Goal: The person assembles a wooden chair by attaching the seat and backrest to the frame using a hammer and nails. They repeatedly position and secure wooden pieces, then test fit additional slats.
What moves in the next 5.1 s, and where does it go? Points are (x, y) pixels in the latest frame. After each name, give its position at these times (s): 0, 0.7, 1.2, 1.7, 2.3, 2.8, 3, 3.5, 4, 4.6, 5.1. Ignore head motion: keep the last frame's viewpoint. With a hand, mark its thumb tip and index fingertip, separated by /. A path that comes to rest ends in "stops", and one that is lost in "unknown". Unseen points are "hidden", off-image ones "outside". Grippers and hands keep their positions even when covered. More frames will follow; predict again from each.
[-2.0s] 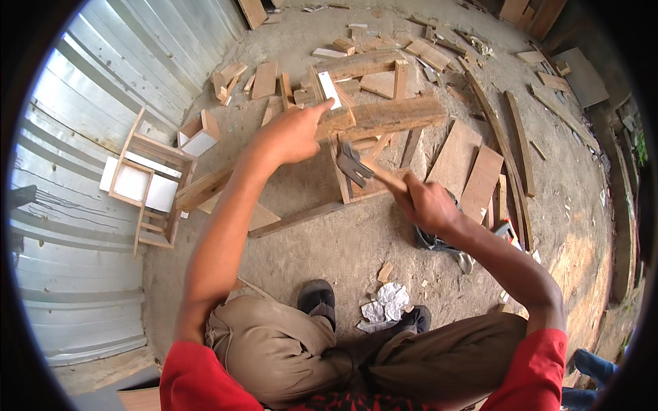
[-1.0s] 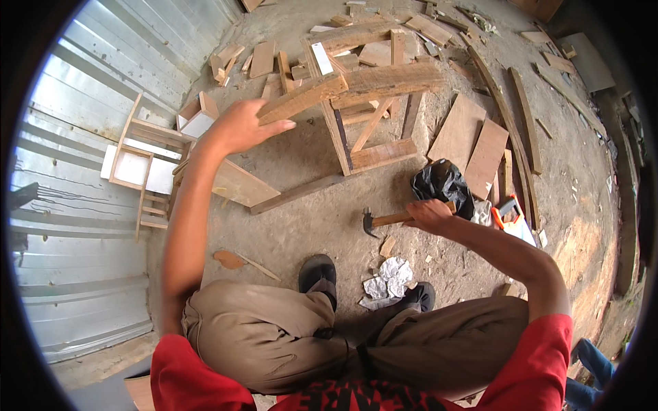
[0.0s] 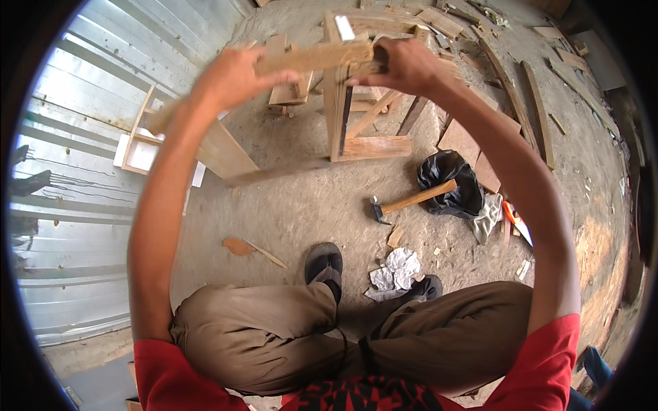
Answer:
wooden chair: (334, 103) (342, 103) (343, 92) (336, 94) (335, 88) (333, 106) (345, 103) (333, 98) (343, 104) (336, 103) (346, 102)
left hand: (295, 80)/(260, 68) (213, 113)/(257, 119) (212, 84)/(244, 99) (200, 119)/(242, 122) (138, 105)/(151, 71) (145, 62)/(167, 53) (150, 56)/(164, 62) (197, 9)/(207, 14) (227, 12)/(227, 11) (217, 23)/(224, 14) (191, 125)/(239, 87)
right hand: (351, 90)/(383, 67) (413, 128)/(413, 137) (408, 38)/(414, 43) (417, 72)/(422, 82) (472, 104)/(463, 39) (371, 142)/(385, 84) (426, 85)/(418, 74) (388, 106)/(410, 97) (373, 94)/(394, 108) (381, 95)/(396, 122) (398, 105)/(403, 136)

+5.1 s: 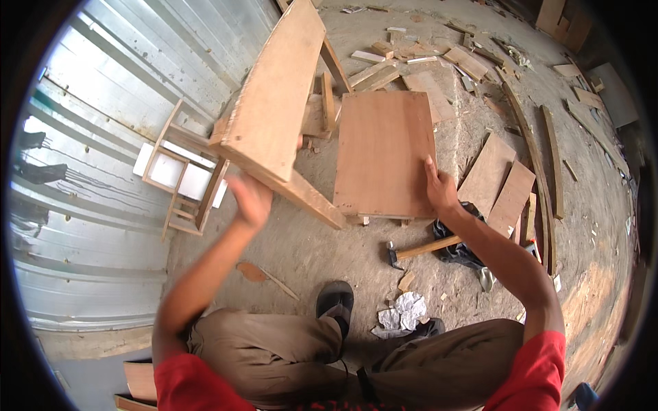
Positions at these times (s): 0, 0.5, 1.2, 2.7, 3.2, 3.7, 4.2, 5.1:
wooden chair: (382, 156) (380, 169) (380, 170) (367, 187) (365, 188) (361, 194) stops
left hand: (233, 170)/(280, 129) (248, 154)/(275, 164) (263, 162)/(286, 166) (250, 134)/(274, 142) (273, 121)/(269, 132) (266, 131)/(256, 135) (263, 133)/(254, 138) (266, 135)/(281, 145)
right hand: (428, 158)/(428, 187) (436, 119)/(448, 119) (409, 75)/(405, 91) (437, 99)/(413, 112) (446, 109)/(416, 122) (437, 118)/(410, 140) (437, 120)/(410, 143) (444, 133)/(429, 141)

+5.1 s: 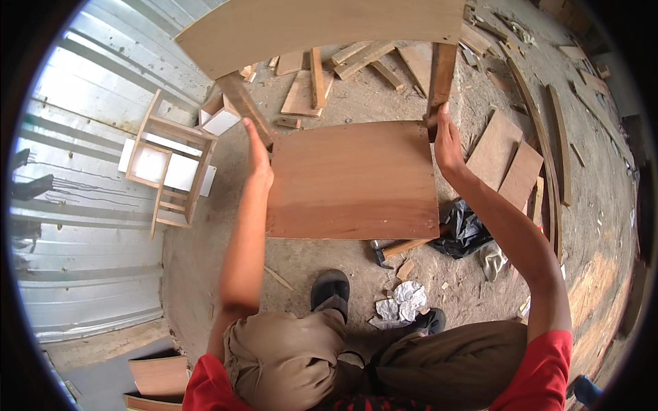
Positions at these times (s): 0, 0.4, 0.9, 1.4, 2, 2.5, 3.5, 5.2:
wooden chair: (352, 181) (353, 182) (354, 180) (355, 178) (353, 178) (362, 183) (292, 128) (304, 121)
left hand: (243, 120)/(264, 129) (249, 114)/(265, 127) (233, 131)/(250, 132) (250, 121)/(260, 125) (249, 122)/(264, 125) (270, 141)/(280, 150) (253, 158)/(253, 165) (415, 225)/(413, 204)
right hand: (441, 109)/(425, 118) (444, 107)/(429, 119) (446, 96)/(430, 110) (445, 68)/(426, 85) (445, 22)/(432, 32) (423, 143)/(457, 127) (390, 174)/(402, 146) (505, 196)/(526, 194)

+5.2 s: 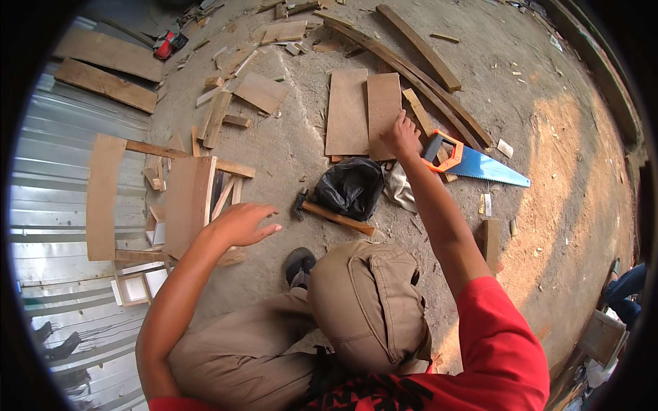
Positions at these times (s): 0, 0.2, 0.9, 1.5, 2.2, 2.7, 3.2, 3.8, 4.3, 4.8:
narrow reddish plywood board: (383, 115) (377, 115) (448, 165) (456, 172) stops
wide pale plywood board: (347, 113) (347, 113) (347, 113) (347, 113) (347, 113) (338, 111) (321, 109) (150, 209) stops
long pinkish wooden stick: hidden hidden (389, 115) (384, 109) (276, 139) stops
left hand: (279, 224)/(276, 209) (286, 196)/(283, 182) (324, 150)/(318, 144) (302, 144)/(299, 142) (317, 157)/(313, 154) (296, 158)/(294, 154) (222, 194)/(193, 178) (132, 255)/(133, 254) (127, 248)/(127, 249) (146, 247)/(141, 256)
right hand: (388, 132)/(408, 113) (379, 136)/(400, 123) (460, 174)/(477, 163) (417, 144)/(421, 138) (413, 106)/(423, 104) (328, 151)/(360, 116) (337, 113)/(342, 103) (157, 147)/(149, 127) (162, 164)/(173, 149) (160, 172)/(169, 148)

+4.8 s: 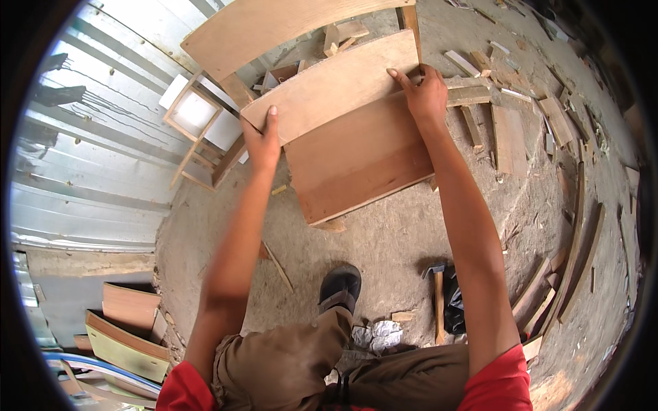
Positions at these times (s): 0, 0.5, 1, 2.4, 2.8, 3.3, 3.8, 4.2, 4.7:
wooden chair: (360, 157) (360, 157) (361, 156) (362, 195) (386, 222) (386, 226) stops
wide pale plywood board: (334, 86) (330, 76) (332, 75) (354, 90) (383, 124) (383, 127) (384, 123) stops
left hand: (274, 108)/(252, 102) (262, 93)/(222, 89) (262, 90)/(227, 90) (249, 84)/(244, 77) (289, 116)/(281, 103) (293, 124)/(281, 103) stops
right hand: (391, 72)/(422, 68) (397, 67)/(428, 63) (397, 66)/(427, 69) (427, 103)/(445, 111) (453, 135)/(467, 134) (458, 128)/(478, 128) (461, 121)/(475, 127) (462, 122)/(476, 134) (467, 122)/(480, 133)

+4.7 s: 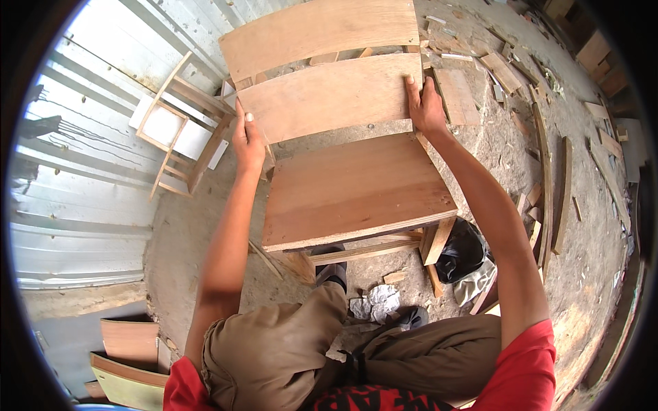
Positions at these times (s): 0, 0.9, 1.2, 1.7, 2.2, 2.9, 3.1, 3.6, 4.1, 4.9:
wooden chair: (356, 188) (355, 186) (355, 187) (350, 179) (351, 173) (352, 189) (354, 192) (354, 189) (355, 188) (342, 173)
wide pale plywood board: (331, 95) (331, 94) (332, 97) (331, 95) (338, 95) (332, 105) (329, 104) (336, 101) (472, 116) (471, 158)
left hand: (251, 113)/(240, 100) (255, 109)/(253, 110) (251, 112)/(253, 113) (253, 106)/(252, 107) (271, 105)/(259, 105) (261, 117)/(253, 116) (261, 118)/(255, 119) (245, 115)/(256, 119) (254, 117)/(260, 124) (205, 127)/(242, 133)
right hand: (405, 78)/(421, 88) (409, 76)/(419, 86) (404, 82)/(419, 89) (389, 88)/(415, 85) (387, 96)/(411, 82) (380, 136)/(357, 76) (383, 129)/(358, 72) (390, 135)/(376, 74) (465, 165)/(499, 154) (401, 70)/(400, 78)

